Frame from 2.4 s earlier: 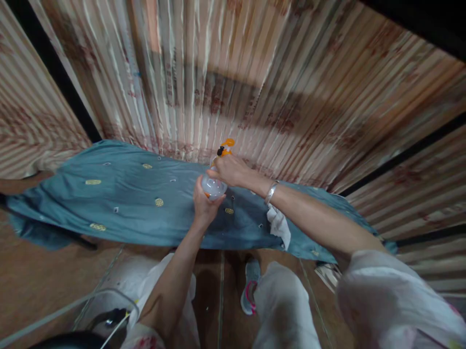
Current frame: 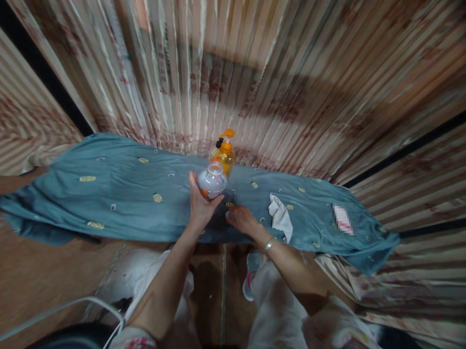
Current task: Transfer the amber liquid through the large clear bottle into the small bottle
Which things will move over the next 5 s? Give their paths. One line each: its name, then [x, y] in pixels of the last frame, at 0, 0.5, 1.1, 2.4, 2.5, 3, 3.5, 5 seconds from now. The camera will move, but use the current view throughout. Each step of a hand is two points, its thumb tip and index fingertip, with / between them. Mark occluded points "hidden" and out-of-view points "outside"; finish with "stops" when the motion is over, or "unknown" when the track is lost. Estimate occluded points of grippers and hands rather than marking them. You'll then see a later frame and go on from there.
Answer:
translucent white bottle cap: [229, 215] [236, 187] [226, 220] hidden hidden hidden hidden hidden
amber soap bottle: [224, 160] [224, 160] [224, 160] [258, 190] [260, 194] [256, 194] [256, 191] [260, 193]
orange pump with dip tube: [227, 141] [227, 141] [227, 141] [281, 162] [283, 168] [274, 170] [273, 165] [284, 169]
left hand: [223, 196]/[191, 171] [224, 195]/[192, 171] [216, 192]/[188, 172] [257, 226]/[235, 192] [261, 225]/[235, 189] [260, 215]/[234, 182] [257, 215]/[233, 182] [258, 216]/[240, 184]
right hand: [229, 220]/[230, 214] [233, 192]/[233, 185] [224, 221]/[229, 213] [255, 185]/[268, 172] [254, 191]/[269, 177] [254, 188]/[269, 171] [256, 175]/[257, 172] [264, 177]/[274, 175]

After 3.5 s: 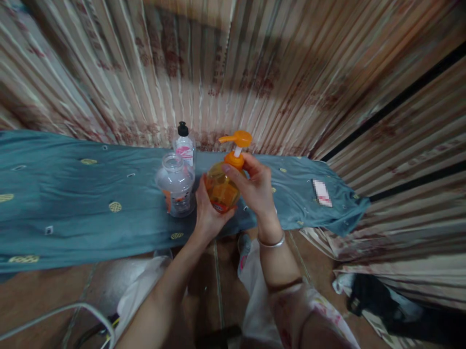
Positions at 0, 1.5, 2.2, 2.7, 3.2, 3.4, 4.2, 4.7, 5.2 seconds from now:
orange pump with dip tube: [237, 152] [251, 158] [242, 158] [240, 157] [238, 157] [235, 155] stops
left hand: [236, 208]/[203, 175] [238, 208]/[212, 177] [234, 207]/[207, 177] stops
right hand: [223, 166]/[226, 161] [233, 167]/[246, 162] [229, 169]/[239, 163] [228, 169]/[236, 162] [229, 168]/[236, 163] [228, 170]/[232, 162] [225, 167]/[237, 163] [224, 168]/[239, 161] [224, 165]/[239, 158]

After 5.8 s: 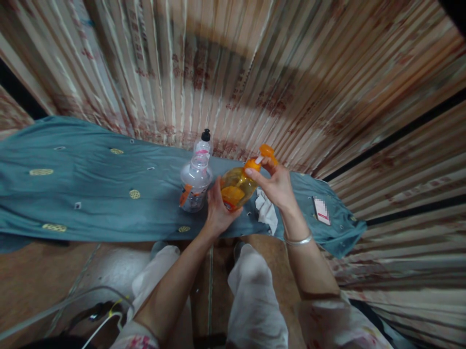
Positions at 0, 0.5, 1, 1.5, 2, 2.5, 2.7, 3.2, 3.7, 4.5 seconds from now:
amber soap bottle: [237, 188] [237, 187] [237, 188] [237, 188] [236, 192] [231, 198] [228, 203] [235, 214] [234, 216] [236, 211]
orange pump with dip tube: [258, 160] [257, 159] [263, 154] [303, 136] [387, 125] [394, 149] [383, 159] [280, 157] [218, 179] [232, 167]
left hand: [239, 208]/[218, 177] [239, 207]/[217, 176] [239, 208]/[217, 176] [238, 209]/[218, 177] [237, 210]/[217, 178] [231, 216]/[213, 184] [227, 221]/[211, 188] [231, 230]/[218, 196] [230, 231]/[216, 197] [235, 230]/[220, 195]
right hand: [245, 169]/[251, 167] [241, 167]/[252, 165] [254, 165]/[253, 156] [293, 147]/[293, 135] [390, 130]/[373, 127] [405, 143]/[385, 146] [399, 149]/[378, 155] [271, 161]/[274, 159] [219, 178]/[216, 178] [237, 192]/[233, 185]

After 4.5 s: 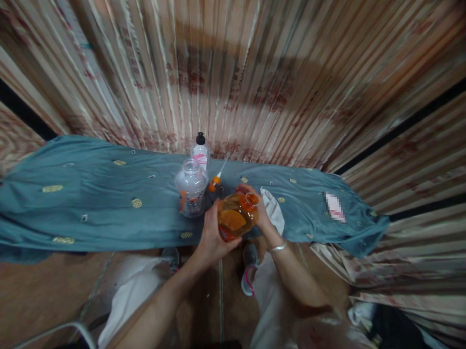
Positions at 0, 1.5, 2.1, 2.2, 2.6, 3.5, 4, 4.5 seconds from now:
amber soap bottle: [237, 215] [224, 206] [219, 204] [219, 204] [216, 204] [217, 203] [222, 204] [230, 195]
white wipe cloth: [273, 209] [270, 208] [249, 208] [249, 208] [244, 215] [250, 203] [244, 208] [256, 210]
left hand: [237, 235]/[218, 200] [233, 229]/[208, 195] [230, 226]/[204, 192] [229, 227]/[203, 192] [228, 227]/[201, 193] [227, 226]/[200, 192] [232, 227]/[205, 192] [239, 218]/[215, 185]
right hand: [237, 194]/[233, 187] [274, 199]/[275, 201] [260, 196]/[263, 198] [259, 197]/[264, 197] [257, 211]/[255, 209] [254, 192]/[257, 193] [243, 213]/[239, 207] [246, 210]/[239, 197]

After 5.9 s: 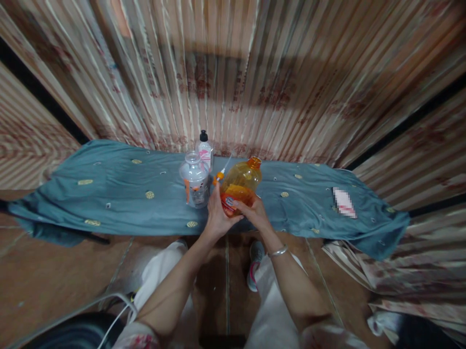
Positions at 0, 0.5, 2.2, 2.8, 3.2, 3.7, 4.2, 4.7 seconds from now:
large clear bottle with orange label: [195, 181] [195, 181] [196, 178] [195, 176] [196, 174] [190, 172] stops
amber soap bottle: [240, 188] [239, 185] [245, 176] [242, 177] [245, 177] [244, 178] [216, 188] [150, 179]
left hand: [242, 216]/[218, 183] [241, 213]/[218, 184] [205, 202]/[192, 190] [206, 202]/[194, 191] [206, 201]/[193, 192] [205, 200]/[176, 179] [210, 217]/[199, 189] [166, 202]/[156, 193]
right hand: [232, 202]/[234, 191] [226, 212]/[228, 195] [232, 194]/[238, 185] [231, 194]/[236, 185] [234, 194]/[239, 184] [231, 197]/[236, 185] [217, 217]/[208, 204] [198, 213]/[212, 195]

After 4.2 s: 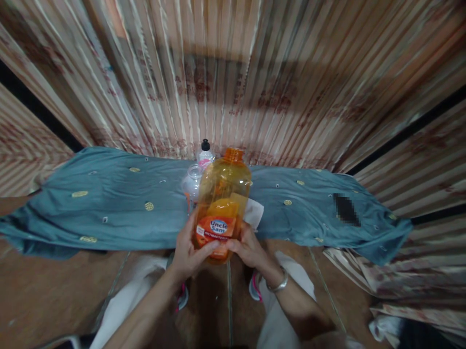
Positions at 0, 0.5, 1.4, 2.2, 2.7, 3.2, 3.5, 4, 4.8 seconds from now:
large clear bottle with orange label: [191, 184] [191, 184] hidden [289, 200] [298, 201] [298, 203] [296, 203] [297, 214] [305, 216]
amber soap bottle: [222, 206] [151, 198] [196, 204] [237, 183] [244, 188] [244, 189] [243, 190] [240, 190] [238, 189]
left hand: [217, 238]/[203, 206] [169, 223]/[157, 211] [205, 236]/[197, 209] [249, 206]/[233, 186] [251, 208]/[236, 187] [252, 207]/[236, 189] [251, 207]/[236, 189] [251, 206]/[237, 189] [247, 207]/[234, 192]
right hand: [225, 241]/[213, 221] [201, 226]/[214, 205] [208, 213]/[212, 205] [269, 221]/[280, 213] [272, 220]/[286, 214] [266, 222]/[283, 215] [272, 226]/[289, 220] [276, 241]/[288, 232] [287, 249]/[290, 237]

